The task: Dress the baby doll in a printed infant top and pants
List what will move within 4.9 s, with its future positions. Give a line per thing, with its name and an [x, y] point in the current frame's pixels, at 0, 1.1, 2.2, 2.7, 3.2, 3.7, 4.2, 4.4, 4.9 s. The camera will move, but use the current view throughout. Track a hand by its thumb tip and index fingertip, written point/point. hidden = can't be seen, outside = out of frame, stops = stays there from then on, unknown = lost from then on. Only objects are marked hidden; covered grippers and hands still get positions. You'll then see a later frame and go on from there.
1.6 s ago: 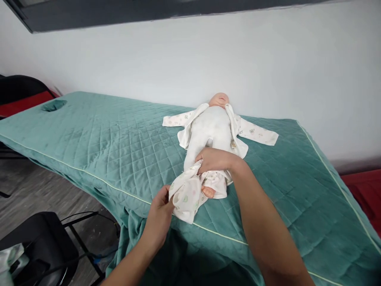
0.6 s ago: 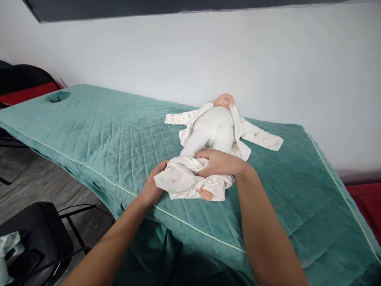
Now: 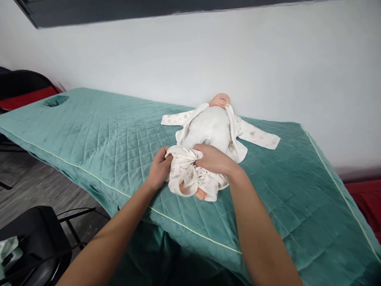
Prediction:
printed infant pants: [192, 175] [196, 170] [197, 168] [197, 170] [197, 170] [197, 170] [197, 170] [197, 170] [195, 173]
white printed infant top: [218, 127] [218, 127] [218, 127] [212, 129] [211, 130] [212, 135] [212, 134] [209, 128] [209, 128]
left hand: [177, 154]/[174, 155] [174, 163]/[175, 171] [172, 140]/[170, 141] [190, 122]/[190, 126] [179, 117]/[178, 122] [176, 126]/[174, 127] [176, 122]/[175, 122] [192, 127]/[190, 130] [188, 151]/[189, 153]
right hand: [197, 162]/[195, 160] [196, 156]/[190, 155] [199, 145]/[198, 149] [242, 137]/[248, 135] [234, 141]/[237, 142] [263, 151]/[265, 150] [266, 151]/[267, 148] [233, 137]/[231, 135] [197, 155]/[200, 154]

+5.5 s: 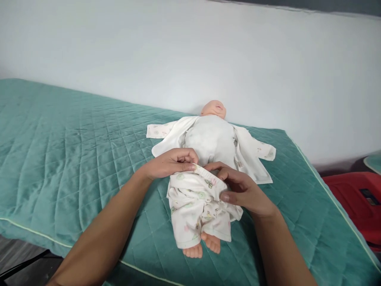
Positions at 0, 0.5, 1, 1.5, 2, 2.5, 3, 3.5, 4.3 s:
printed infant pants: [201, 203] [203, 198] [205, 195] [201, 200] [200, 194] [203, 195] [202, 197] stops
left hand: [198, 167]/[194, 168] [192, 153]/[187, 158] [190, 143]/[175, 153] [210, 177]/[201, 175] [192, 144]/[186, 151] [195, 156]/[185, 158] [189, 166]/[186, 163] [187, 165]/[181, 166] [183, 161]/[179, 164]
right hand: [219, 195]/[221, 191] [246, 173]/[246, 187] [245, 170]/[247, 178] [221, 172]/[223, 179] [224, 174]/[234, 184] [231, 166]/[237, 173] [230, 177]/[229, 180] [227, 180]/[229, 181] [227, 179]/[229, 183]

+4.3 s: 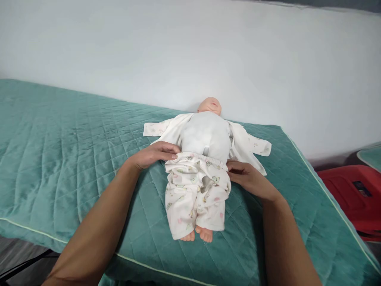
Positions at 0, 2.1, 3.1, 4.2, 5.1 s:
printed infant pants: [197, 192] [198, 192] [202, 186] [199, 191] [203, 182]
left hand: [179, 157]/[176, 160] [182, 156]/[184, 151] [189, 150]/[188, 153] [195, 155]/[188, 155] [189, 131]/[186, 133]
right hand: [222, 173]/[225, 178] [223, 164]/[217, 162] [222, 159]/[220, 156] [219, 161]/[226, 165] [231, 133]/[236, 140]

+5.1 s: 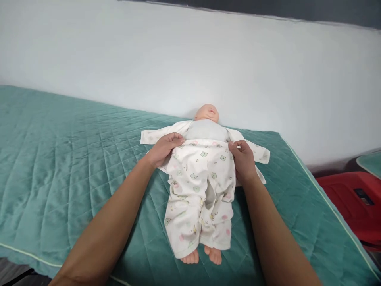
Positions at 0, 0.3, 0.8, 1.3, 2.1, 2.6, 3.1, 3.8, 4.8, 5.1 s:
left hand: [187, 140]/[183, 142] [185, 151]/[183, 149] [180, 142]/[178, 143] [184, 152]/[187, 151] [182, 155]/[190, 143] [187, 154]/[192, 144] [186, 150]/[186, 146] [179, 139]/[180, 136] [193, 144]/[192, 143] [194, 148]/[190, 148]
right hand: [229, 141]/[234, 148] [226, 150]/[229, 153] [227, 157]/[226, 152] [223, 158]/[221, 152] [225, 152]/[224, 147] [219, 161]/[221, 152] [222, 155]/[224, 151] [225, 146]/[224, 144] [218, 150]/[221, 144] [215, 152]/[221, 151]

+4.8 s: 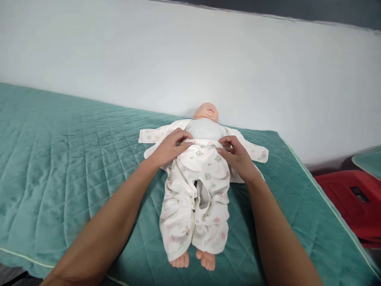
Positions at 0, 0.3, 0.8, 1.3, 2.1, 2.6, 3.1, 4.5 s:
printed infant pants: [196, 196] [197, 196] [196, 191] [198, 190] [199, 189] stops
left hand: [192, 142]/[192, 142] [194, 146]/[189, 146] [195, 130]/[190, 134] [194, 126]/[185, 133] [185, 139]/[187, 139] [183, 129]/[177, 133] [182, 139]/[184, 141] unknown
right hand: [218, 148]/[221, 143] [215, 150]/[221, 149] [216, 138]/[220, 144] [217, 129]/[221, 136] [222, 142]/[223, 137] [225, 142]/[226, 139] [222, 151]/[222, 151] [218, 152]/[215, 145]

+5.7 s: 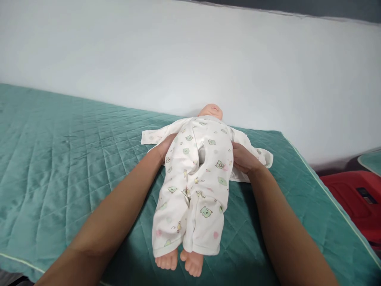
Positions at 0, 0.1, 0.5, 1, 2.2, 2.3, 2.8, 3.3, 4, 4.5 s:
printed infant pants: [195, 183] [197, 183] [201, 188] [201, 187] [202, 185] [202, 184] [201, 185] [201, 185] [201, 186] [200, 188]

